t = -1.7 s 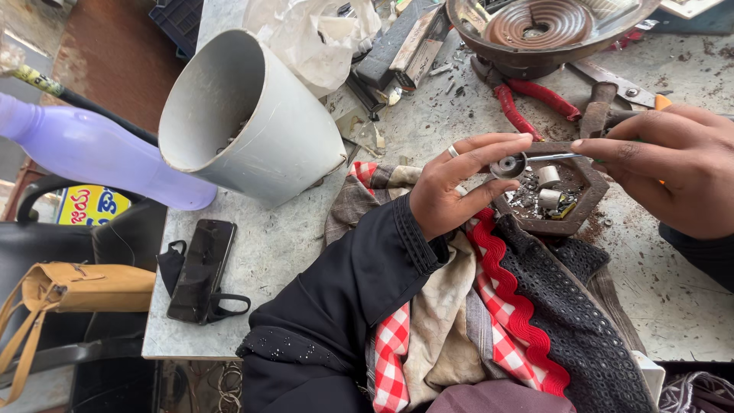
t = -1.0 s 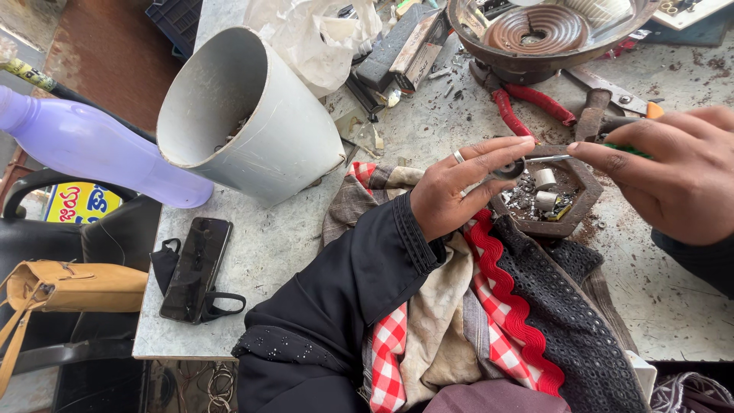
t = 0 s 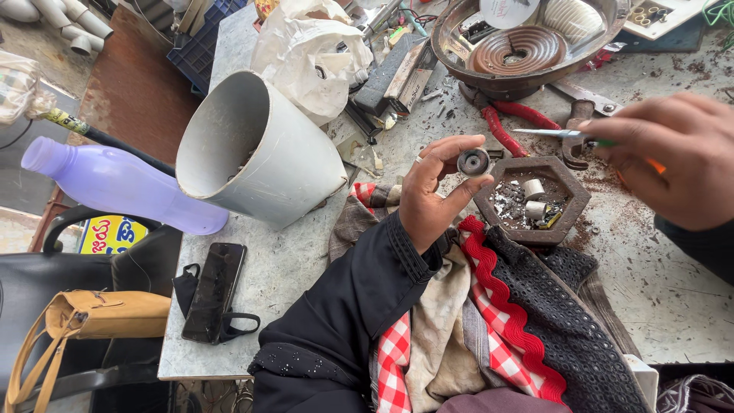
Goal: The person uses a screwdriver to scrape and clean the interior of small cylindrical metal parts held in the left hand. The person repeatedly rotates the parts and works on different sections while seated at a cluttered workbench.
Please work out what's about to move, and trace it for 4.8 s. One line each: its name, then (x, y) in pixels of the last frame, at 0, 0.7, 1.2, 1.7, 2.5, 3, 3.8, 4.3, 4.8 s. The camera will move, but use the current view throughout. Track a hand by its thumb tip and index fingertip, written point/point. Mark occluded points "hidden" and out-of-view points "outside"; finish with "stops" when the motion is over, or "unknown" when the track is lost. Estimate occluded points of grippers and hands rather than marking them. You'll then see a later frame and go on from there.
green-handled screwdriver: (577, 134) (560, 170) (557, 180) (560, 171) (562, 172) (550, 191) (545, 195) (555, 175) (552, 179)
wide dark metal cup part: (473, 162) (489, 170) (490, 169) (492, 171) (500, 172) (502, 169) (492, 172) (480, 167) (484, 171)
left hand: (487, 181)/(475, 141) (495, 191)/(495, 149) (497, 190)/(490, 150) (500, 191)/(495, 149) (502, 194)/(507, 148) (498, 188)/(504, 154) (497, 190)/(491, 160) (489, 189)/(478, 152) (490, 192)/(481, 156)
right hand: (612, 156)/(589, 133) (584, 192)/(550, 164) (580, 203)/(543, 175) (581, 191)/(555, 167) (588, 201)/(555, 166) (576, 215)/(547, 183) (582, 216)/(540, 184) (588, 194)/(567, 163) (585, 198)/(556, 169)

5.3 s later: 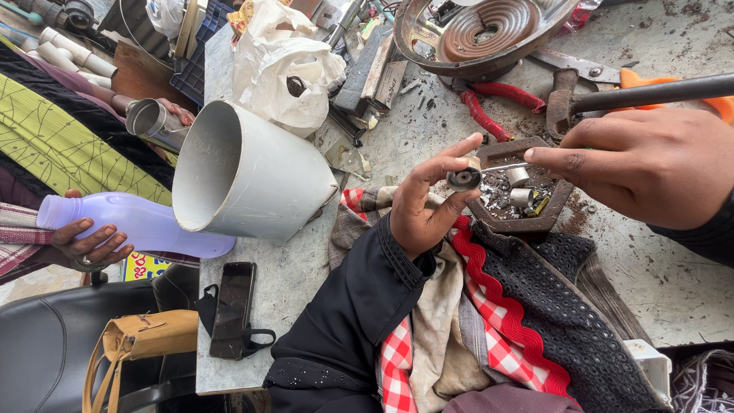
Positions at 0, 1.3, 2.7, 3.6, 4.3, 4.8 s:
green-handled screwdriver: (530, 163) (554, 137) (587, 148) (577, 179) (564, 152) (575, 139)
wide dark metal cup part: (463, 177) (488, 174) (485, 158) stops
small silver metal cylinder: (517, 176) (517, 176) (517, 176) hidden (530, 160) (534, 151)
small silver metal cylinder: (521, 197) (521, 197) (521, 197) (500, 195) (479, 176) (473, 165)
left hand: (476, 193)/(463, 163) (487, 196)/(487, 158) (515, 210)/(504, 171) (509, 219)/(489, 200) (496, 194)/(489, 159) (488, 180)/(478, 147)
right hand: (579, 177)/(523, 153) (569, 152)/(562, 131) (589, 157)/(567, 138) (587, 182)/(526, 158) (558, 171)/(540, 141) (572, 157)/(549, 128)

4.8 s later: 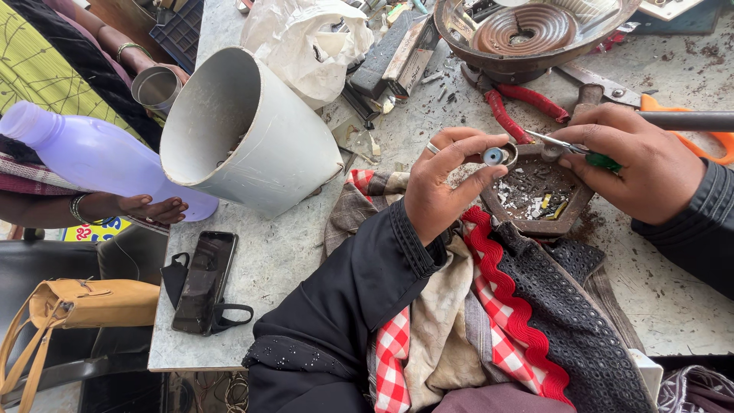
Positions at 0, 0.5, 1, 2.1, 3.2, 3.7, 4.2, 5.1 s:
green-handled screwdriver: (580, 150) (580, 153) (593, 156) (576, 179) (551, 179) (553, 175) (550, 176) (562, 171)
small silver metal cylinder: (552, 151) (554, 154) (557, 160) (510, 169) (510, 165) (512, 164) (512, 161) (507, 160)
small silver metal cylinder: (493, 156) (495, 159) (514, 180) hidden (510, 181) stops
left hand: (504, 173)/(503, 139) (504, 175)/(502, 145) (517, 198)/(526, 166) (501, 186)/(502, 157) (497, 178)/(507, 153) (495, 181)/(505, 154) (496, 177)/(508, 151) (503, 180)/(509, 140)
right hand: (574, 167)/(558, 137) (569, 172)/(562, 142) (576, 178)/(571, 142) (562, 201)/(544, 154) (575, 201)/(533, 163) (566, 200)/(532, 161) (569, 201)/(532, 160) (574, 197)/(542, 154)

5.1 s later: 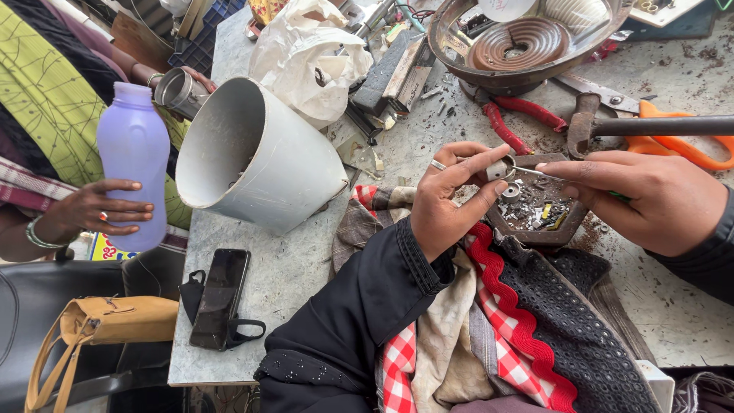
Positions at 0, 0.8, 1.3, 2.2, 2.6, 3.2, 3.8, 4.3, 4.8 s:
green-handled screwdriver: (562, 178) (548, 186) (547, 178) (551, 188) (556, 206) (554, 190) (549, 193) (558, 200) (558, 189)
small silver metal cylinder: (497, 171) (493, 174) (502, 171) (503, 186) (508, 204) (508, 185) (503, 191) (502, 196) (497, 186)
left hand: (501, 189)/(504, 150) (504, 190)/(502, 157) (501, 189)/(504, 178) (506, 199)/(513, 174) (506, 220)/(514, 190) (510, 209)/(511, 164) (506, 207)/(512, 177) (499, 210)/(511, 182) (505, 202)/(505, 169)
right hand: (576, 203)/(541, 161) (587, 211)/(533, 172) (587, 205)/(535, 166) (587, 215)/(537, 174) (594, 221)/(548, 198) (589, 215)/(546, 180) (591, 220)/(538, 183) (582, 219)/(546, 192) (583, 208)/(546, 178)

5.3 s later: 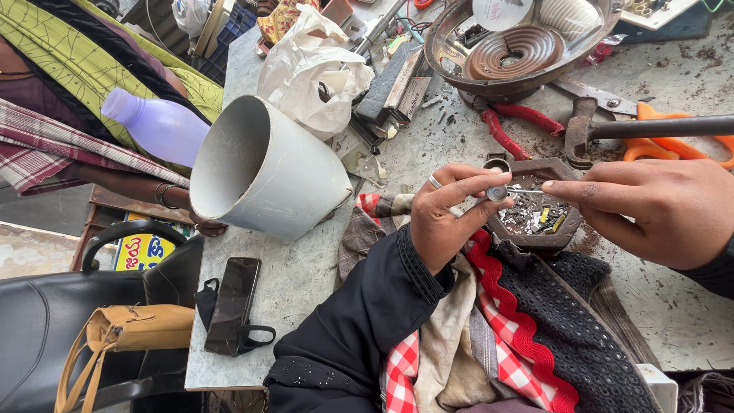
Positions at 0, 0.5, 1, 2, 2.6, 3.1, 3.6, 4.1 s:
green-handled screwdriver: (557, 193) (557, 202) (582, 215) (574, 200) (570, 194) (607, 218) (589, 200) (564, 217)
small silver metal cylinder: (497, 192) (504, 203) (512, 217) (508, 204) (509, 197) (508, 194) (526, 207) hidden
left hand: (504, 207)/(504, 176) (501, 213)/(513, 188) (516, 234)/(521, 201) (517, 221)/(522, 191) (513, 211)/(514, 185) (511, 211)/(511, 181) (523, 226)/(526, 189) (529, 234)/(537, 194)
right hand: (591, 214)/(539, 185) (583, 221)/(536, 190) (593, 229)/(552, 212) (608, 216)/(570, 199) (594, 210)/(557, 187) (610, 230)/(574, 219) (566, 222)/(558, 198) (552, 231)/(543, 207)

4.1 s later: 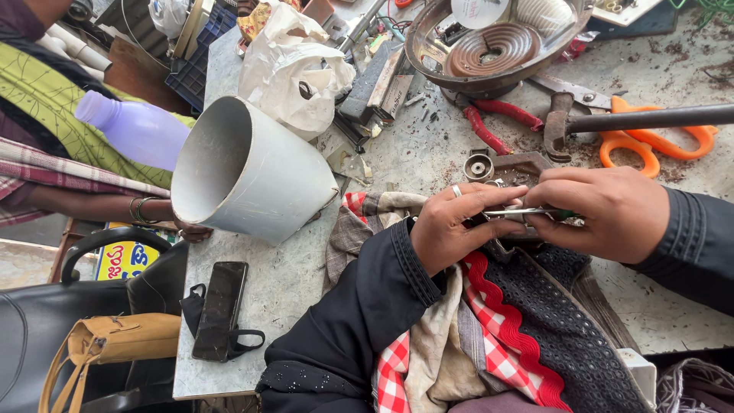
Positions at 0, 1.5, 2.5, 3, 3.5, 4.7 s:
green-handled screwdriver: (545, 211) (544, 176) (537, 179) (629, 193) (593, 162) (503, 196)
small silver metal cylinder: hidden (472, 165) (473, 176) (476, 233) (493, 207) (476, 161)
left hand: (512, 230)/(518, 190) (469, 178)/(472, 151) (480, 189)/(477, 162) (479, 240)/(468, 211) (508, 221)/(494, 200) (474, 173)/(480, 145)
right hand: (534, 226)/(525, 203) (564, 199)/(537, 167) (565, 203)/(529, 171) (577, 200)/(571, 178) (568, 182)/(550, 142) (501, 204)/(486, 190)

